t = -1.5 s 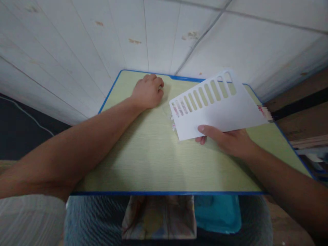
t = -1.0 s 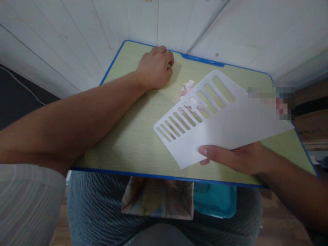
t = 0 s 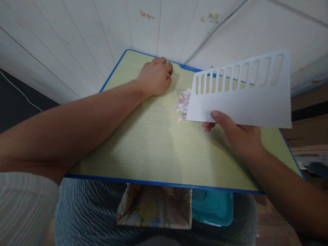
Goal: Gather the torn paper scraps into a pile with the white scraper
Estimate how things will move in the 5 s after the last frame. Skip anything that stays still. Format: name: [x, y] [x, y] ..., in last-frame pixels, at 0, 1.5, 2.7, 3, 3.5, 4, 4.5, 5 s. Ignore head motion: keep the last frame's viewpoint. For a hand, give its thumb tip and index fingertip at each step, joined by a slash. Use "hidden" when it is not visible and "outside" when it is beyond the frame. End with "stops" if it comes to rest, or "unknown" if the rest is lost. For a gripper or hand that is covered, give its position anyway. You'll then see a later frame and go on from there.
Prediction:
white slotted plastic scraper: [242, 96] [246, 96] [243, 95] [242, 100] [241, 96] [246, 94] [250, 92] [264, 87]
small white paper scrap: hidden hidden hidden hidden hidden hidden [198, 125] [197, 143]
left hand: [168, 79]/[175, 78] [173, 81]/[176, 77] [171, 81]/[173, 76] [172, 80]/[172, 77] [172, 83]/[174, 76] [171, 81]/[173, 76] [173, 82]/[174, 77] [171, 80]/[175, 75]
right hand: [207, 110]/[209, 125] [209, 112]/[216, 126] [206, 112]/[211, 126] [209, 117]/[220, 130] [206, 115]/[211, 130] [209, 112]/[216, 126] [215, 112]/[223, 126] [224, 108]/[233, 120]

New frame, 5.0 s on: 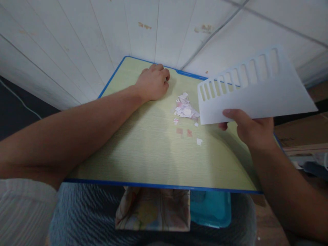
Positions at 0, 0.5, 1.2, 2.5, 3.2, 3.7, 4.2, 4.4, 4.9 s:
white slotted plastic scraper: [253, 92] [241, 95] [237, 103] [245, 146] [255, 150] [238, 144] [245, 147] [238, 147] [242, 144]
left hand: [168, 85]/[172, 80] [166, 83]/[169, 81] [167, 83]/[172, 80] [146, 99]/[146, 90] [140, 105]/[138, 98] stops
right hand: [219, 111]/[227, 122] [215, 112]/[222, 123] [211, 120]/[222, 129] [225, 152]/[223, 156] [238, 156]/[237, 153] [222, 150]/[224, 152] [232, 154]/[234, 146] [232, 156]/[234, 147] [222, 150]/[224, 152]

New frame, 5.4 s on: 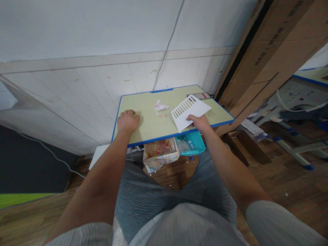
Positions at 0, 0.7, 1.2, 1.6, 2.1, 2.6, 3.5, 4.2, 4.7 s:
white slotted plastic scraper: [190, 113] [189, 103] [178, 104] [177, 106] [180, 104] [179, 104] [177, 103] [174, 104] [174, 104]
left hand: [137, 116]/[135, 114] [137, 116]/[135, 114] [138, 116]/[135, 114] [137, 116]/[135, 114] [137, 116]/[136, 114] [138, 116]/[136, 114] [138, 116]/[136, 114] [138, 116]/[136, 114] [155, 119]/[150, 111]
right hand: [187, 118]/[188, 115] [179, 109]/[182, 110] [171, 111]/[173, 113] [171, 113]/[173, 114] [173, 110]/[175, 111] [173, 110]/[175, 111] [170, 110]/[172, 113] stops

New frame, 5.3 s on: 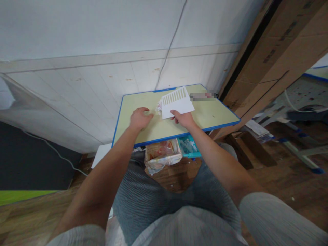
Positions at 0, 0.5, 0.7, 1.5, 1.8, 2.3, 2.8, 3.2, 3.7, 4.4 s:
white slotted plastic scraper: [177, 104] [176, 105] [174, 109] [172, 115] [173, 112] [183, 105] [184, 103] [178, 107] [174, 114] [174, 115]
left hand: [150, 115]/[149, 112] [139, 113]/[135, 112] stops
right hand: [171, 111]/[172, 114] [170, 114]/[172, 116] [170, 117]/[172, 118] [170, 123]/[170, 117] [171, 120]/[172, 117] [176, 112]/[177, 112] [178, 111]/[178, 111] [173, 115]/[174, 117] [173, 123]/[173, 118] [173, 123]/[173, 119]

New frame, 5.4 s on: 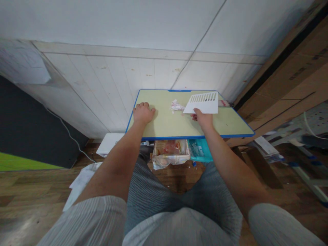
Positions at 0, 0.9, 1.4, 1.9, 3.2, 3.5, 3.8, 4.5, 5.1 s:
white slotted plastic scraper: [202, 104] [197, 107] [191, 113] [197, 114] [195, 114] [200, 97] [184, 98] [184, 99] [186, 93]
left hand: [153, 108]/[149, 106] [153, 109]/[149, 106] [153, 109]/[148, 106] [152, 109]/[148, 106] [153, 109]/[149, 106] [152, 110]/[148, 108] [150, 105]/[147, 105] [147, 98]/[150, 95] [148, 100]/[150, 98]
right hand: [192, 108]/[194, 110] [190, 114]/[192, 114] [188, 119]/[189, 118] [192, 121]/[193, 121] [190, 121]/[193, 119] [196, 101]/[197, 99] [184, 102]/[185, 100] [179, 105]/[180, 106] [179, 101]/[181, 107]

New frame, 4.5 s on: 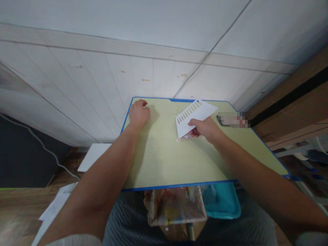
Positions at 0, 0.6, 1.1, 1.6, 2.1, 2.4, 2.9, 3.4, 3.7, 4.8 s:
white slotted plastic scraper: [194, 117] [199, 112] [195, 121] [201, 117] [202, 121] [196, 129] [194, 135] [190, 146] [190, 145] [201, 140]
pile of torn paper scraps: [184, 136] [186, 125] stops
small pink and white paper scrap: hidden [179, 139] [179, 147] [179, 143] [183, 148] [193, 164] [196, 171] [192, 179] [192, 180] [216, 177]
left hand: [144, 109]/[147, 105] [145, 111]/[148, 108] [146, 111]/[148, 108] [153, 111]/[156, 105] [154, 111]/[157, 106] [156, 109]/[157, 107] stops
right hand: [188, 124]/[189, 125] [190, 122]/[191, 130] [187, 134]/[196, 144] [189, 130]/[194, 141] [190, 135]/[197, 142] [195, 147]/[195, 143] [194, 155]/[195, 150] [192, 164]/[194, 167] [192, 164]/[194, 166] [207, 156]/[209, 153]

